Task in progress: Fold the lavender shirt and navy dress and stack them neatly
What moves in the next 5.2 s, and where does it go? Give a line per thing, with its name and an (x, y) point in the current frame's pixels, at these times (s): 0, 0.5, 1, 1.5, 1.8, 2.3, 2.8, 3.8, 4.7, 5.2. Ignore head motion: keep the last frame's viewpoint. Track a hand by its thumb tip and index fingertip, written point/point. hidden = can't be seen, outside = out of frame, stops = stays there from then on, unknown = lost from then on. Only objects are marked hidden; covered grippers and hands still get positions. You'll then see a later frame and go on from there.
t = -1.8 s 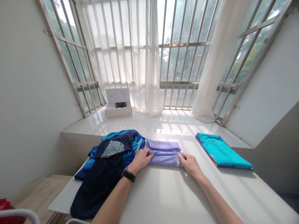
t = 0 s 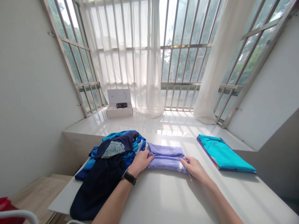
left hand: (153, 157)/(150, 160) (153, 157)/(150, 158) (153, 157)/(149, 159) (153, 158)/(148, 157) (153, 157)/(157, 150) (153, 158)/(158, 156) (153, 156)/(156, 158) (154, 156)/(159, 157) (162, 160)/(160, 157) (165, 169)/(163, 159)
right hand: (180, 158)/(187, 166) (180, 158)/(187, 166) (180, 158)/(187, 166) (180, 158)/(187, 166) (181, 157)/(184, 152) (179, 158)/(177, 158) (180, 158)/(179, 161) (180, 157)/(179, 157) (173, 170)/(173, 171) (169, 169)/(167, 173)

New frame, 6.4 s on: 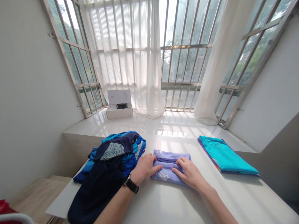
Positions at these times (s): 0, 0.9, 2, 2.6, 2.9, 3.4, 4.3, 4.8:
left hand: (162, 166)/(156, 163) (161, 167)/(164, 163) (162, 171)/(164, 167) (163, 166)/(163, 169) (163, 167)/(159, 169) (163, 167)/(162, 164) (162, 164)/(158, 167) (160, 162)/(158, 166)
right hand: (173, 167)/(177, 169) (172, 170)/(171, 165) (174, 171)/(180, 175) (174, 167)/(177, 170) (175, 167)/(177, 170) (175, 166)/(177, 170) (175, 164)/(179, 171) (176, 165)/(181, 172)

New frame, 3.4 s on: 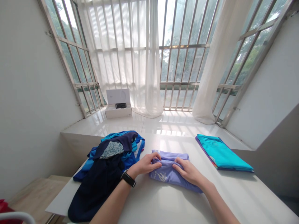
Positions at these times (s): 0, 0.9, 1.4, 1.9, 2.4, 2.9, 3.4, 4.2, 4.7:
left hand: (161, 165)/(161, 162) (160, 162)/(156, 165) (159, 160)/(156, 164) (158, 161)/(157, 163) (157, 160)/(156, 161) (157, 159)/(155, 162) (157, 159)/(155, 161) (157, 159)/(154, 162) (156, 160)/(152, 163)

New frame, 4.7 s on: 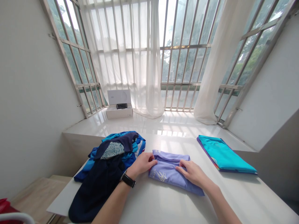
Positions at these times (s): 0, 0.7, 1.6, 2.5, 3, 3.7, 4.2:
lavender shirt: (171, 170) (172, 169) (173, 169) (171, 169) (170, 169) (171, 168) (173, 178)
left hand: (157, 161)/(153, 164) (156, 159)/(154, 160) (166, 169)/(166, 157) (167, 171)/(165, 158) (167, 165)/(164, 158) (167, 165)/(167, 155) (167, 175)/(167, 164)
right hand: (177, 166)/(181, 170) (177, 164)/(180, 167) (179, 162)/(181, 163) (169, 166)/(172, 155) unknown

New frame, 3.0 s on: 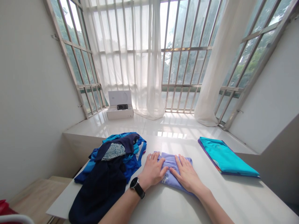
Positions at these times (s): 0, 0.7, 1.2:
lavender shirt: (172, 171) (172, 171) (174, 180)
left hand: (168, 167)/(166, 160) (168, 167)/(168, 157) (168, 177)/(168, 166)

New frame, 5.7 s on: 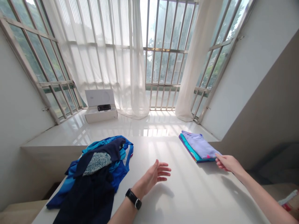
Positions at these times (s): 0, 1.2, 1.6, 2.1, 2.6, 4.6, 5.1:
navy dress with patterned sleeves: (91, 185) (90, 199) (142, 189) (149, 182) (146, 188) (167, 182) (156, 183)
left hand: (158, 159)/(169, 167) (111, 163)/(112, 160) (154, 153)/(153, 154) (137, 144)/(136, 144) (143, 155)/(143, 149) (149, 166)/(152, 161) (123, 141)/(126, 139)

